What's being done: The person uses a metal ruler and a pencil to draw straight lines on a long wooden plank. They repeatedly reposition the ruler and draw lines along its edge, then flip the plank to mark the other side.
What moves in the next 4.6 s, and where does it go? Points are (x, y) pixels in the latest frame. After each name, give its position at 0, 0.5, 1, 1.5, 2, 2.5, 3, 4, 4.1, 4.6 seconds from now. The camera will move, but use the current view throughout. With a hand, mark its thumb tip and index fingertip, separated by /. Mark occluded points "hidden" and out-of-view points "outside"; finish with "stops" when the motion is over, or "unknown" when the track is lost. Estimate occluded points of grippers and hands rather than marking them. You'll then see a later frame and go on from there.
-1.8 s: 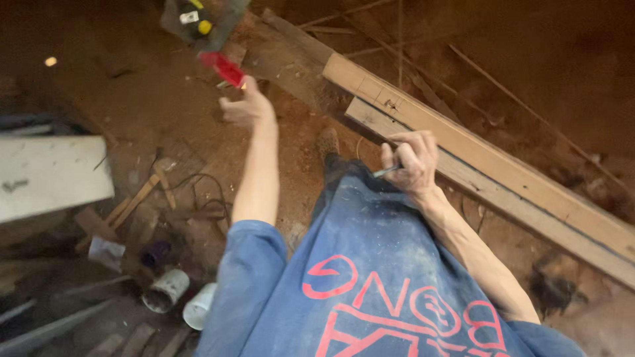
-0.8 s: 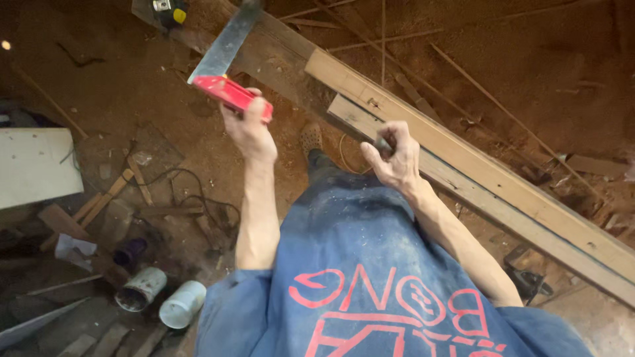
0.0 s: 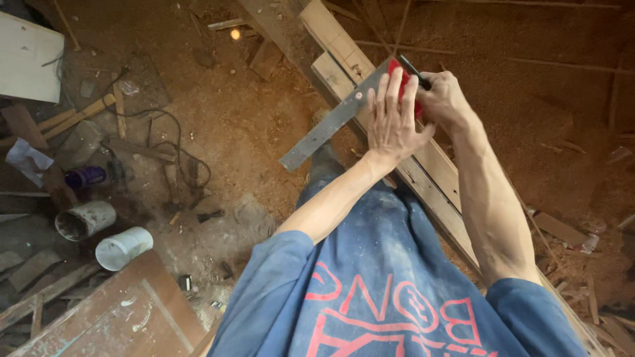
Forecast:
dark blue pencil: (415, 72) (414, 72) (433, 76) (432, 73) (433, 75) (491, 55) (437, 56) (363, 57) (365, 59) (405, 21)
left hand: (429, 126)/(409, 80) (427, 118)/(394, 68) (431, 111)/(393, 67) (436, 110)/(399, 64) (434, 108)/(399, 66) (433, 106)/(398, 66) (432, 102)/(399, 65) (432, 115)/(416, 90) (432, 114)/(415, 88) (435, 103)/(401, 72)
right hand: (413, 83)/(410, 84) (409, 84)/(411, 84) (420, 88)/(417, 91) (422, 85)/(418, 88) (422, 81)/(417, 88) (472, 48)/(456, 55) (422, 54)/(419, 52) (352, 62)/(359, 65) (357, 60)/(365, 64) (387, 28)/(392, 34)

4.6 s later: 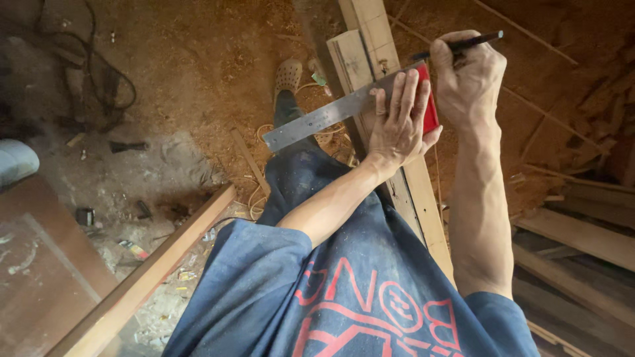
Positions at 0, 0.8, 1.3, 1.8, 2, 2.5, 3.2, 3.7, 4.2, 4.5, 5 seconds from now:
metal try square ruler with red handle: (352, 104) (352, 99) (350, 99) (349, 99) (347, 90) (343, 80) (342, 80) (340, 83) (341, 85) (342, 82) (545, 95)
dark blue pencil: (459, 45) (484, 77) (406, 58) (447, 43) (474, 43) (487, 57) (478, 51) (397, 39) (388, 39) (474, 11) (547, 159)
left hand: (440, 130)/(421, 86) (440, 124)/(422, 77) (421, 135)/(410, 115) (434, 127)/(416, 94) (437, 118)/(420, 68) (434, 105)/(414, 58) (434, 104)/(415, 57) (426, 114)/(421, 73) (421, 113)/(415, 78) (436, 106)/(416, 58) (445, 178)/(466, 153)
right hand: (439, 44)/(438, 50) (471, 65)/(466, 73) (397, 55)/(397, 62) (428, 42)/(422, 48) (458, 37)/(454, 46) (472, 47)/(468, 57) (462, 39)/(459, 49) (384, 38)/(383, 44) (385, 35)/(383, 38) (445, 38)/(439, 51) (508, 135)/(524, 156)

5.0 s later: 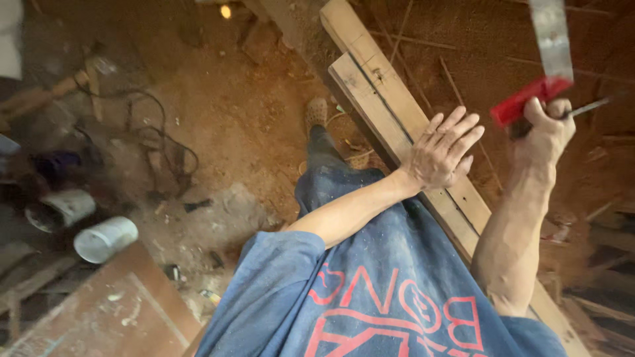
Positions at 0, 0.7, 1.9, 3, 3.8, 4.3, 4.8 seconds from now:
metal try square ruler with red handle: (553, 50) (526, 174) (515, 290) (502, 280) stops
dark blue pencil: (580, 110) (492, 253) outside outside (505, 337) (505, 327) (507, 335)
left hand: (469, 157)/(480, 126) (463, 216)/(497, 204) (548, 270)/(545, 260) (524, 266)/(523, 253) stops
right hand: (528, 99)/(553, 115) (465, 214)/(480, 218) outside outside/(492, 345) (512, 331)/(512, 326) (513, 322)/(513, 318) (516, 326)/(511, 320)

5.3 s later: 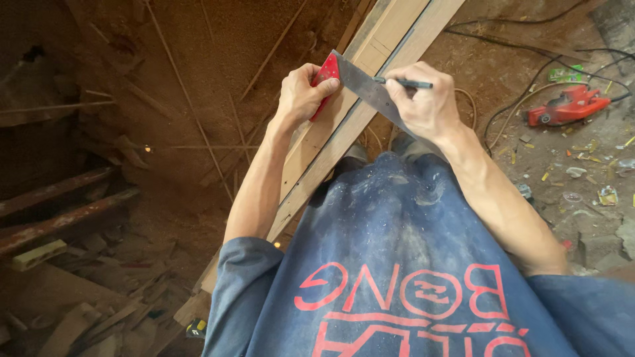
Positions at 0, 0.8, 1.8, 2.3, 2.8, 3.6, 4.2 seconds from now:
metal try square ruler with red handle: (370, 90) (375, 94) (376, 91) (373, 88) (371, 85) (379, 86) (387, 74)
dark blue pencil: (405, 82) (433, 74) (440, 86) (435, 86) (416, 81) (453, 90) (473, 83)
left hand: (336, 83)/(325, 77) (337, 81)/(328, 74) (340, 81)/(331, 73) (341, 82)/(330, 74) (341, 81)/(329, 74) (344, 75)/(334, 68) (351, 65)/(341, 59)
right hand: (398, 82)/(394, 84) (416, 78)/(413, 77) (420, 88)/(418, 82) (415, 88)/(415, 81) (397, 80)/(399, 74) (436, 87)/(435, 85) (453, 77)/(452, 77)

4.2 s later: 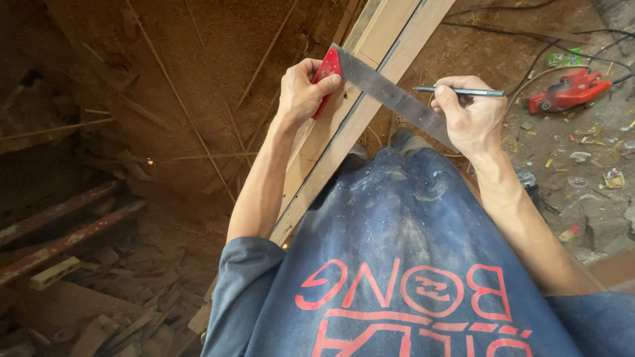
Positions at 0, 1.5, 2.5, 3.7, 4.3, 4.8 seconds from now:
metal try square ruler with red handle: (375, 84) (380, 81) (378, 77) outside outside outside
dark blue pencil: (459, 91) (458, 75) (424, 71) (628, 24) outside outside
left hand: (338, 78)/(328, 71) (342, 75)/(332, 67) (347, 74)/(333, 66) outside outside outside
right hand: (439, 87)/(439, 85) (439, 70)/(440, 69) (410, 70)/(408, 69) (623, 13)/(608, 18) outside outside

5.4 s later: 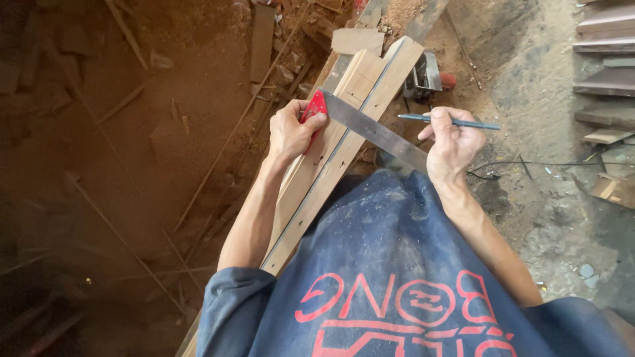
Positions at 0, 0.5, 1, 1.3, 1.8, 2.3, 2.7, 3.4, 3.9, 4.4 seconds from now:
metal try square ruler with red handle: (361, 124) (361, 122) (359, 119) (359, 118) (359, 118) (370, 116) (367, 116) (363, 114) (375, 100) (376, 98)
dark blue pencil: (449, 121) (434, 126) (413, 127) (399, 118) (401, 117) (446, 99) (437, 108) (401, 107) (450, 96) (444, 98)
left hand: (324, 116)/(313, 109) (325, 115)/(313, 108) (326, 114)/(313, 107) (325, 114)/(313, 107) (325, 114)/(313, 107) (329, 108)/(317, 102) (329, 109)/(317, 104) (330, 110)/(317, 103) (338, 94)/(326, 88) (339, 91)/(328, 85)
right hand: (439, 110)/(434, 111) (423, 116)/(418, 120) (398, 123)/(398, 117) (383, 116)/(383, 112) (389, 115)/(387, 112) (429, 93)/(428, 93) (421, 103)/(419, 101) (390, 105)/(389, 105) (432, 90)/(432, 90) (426, 92)/(427, 92)

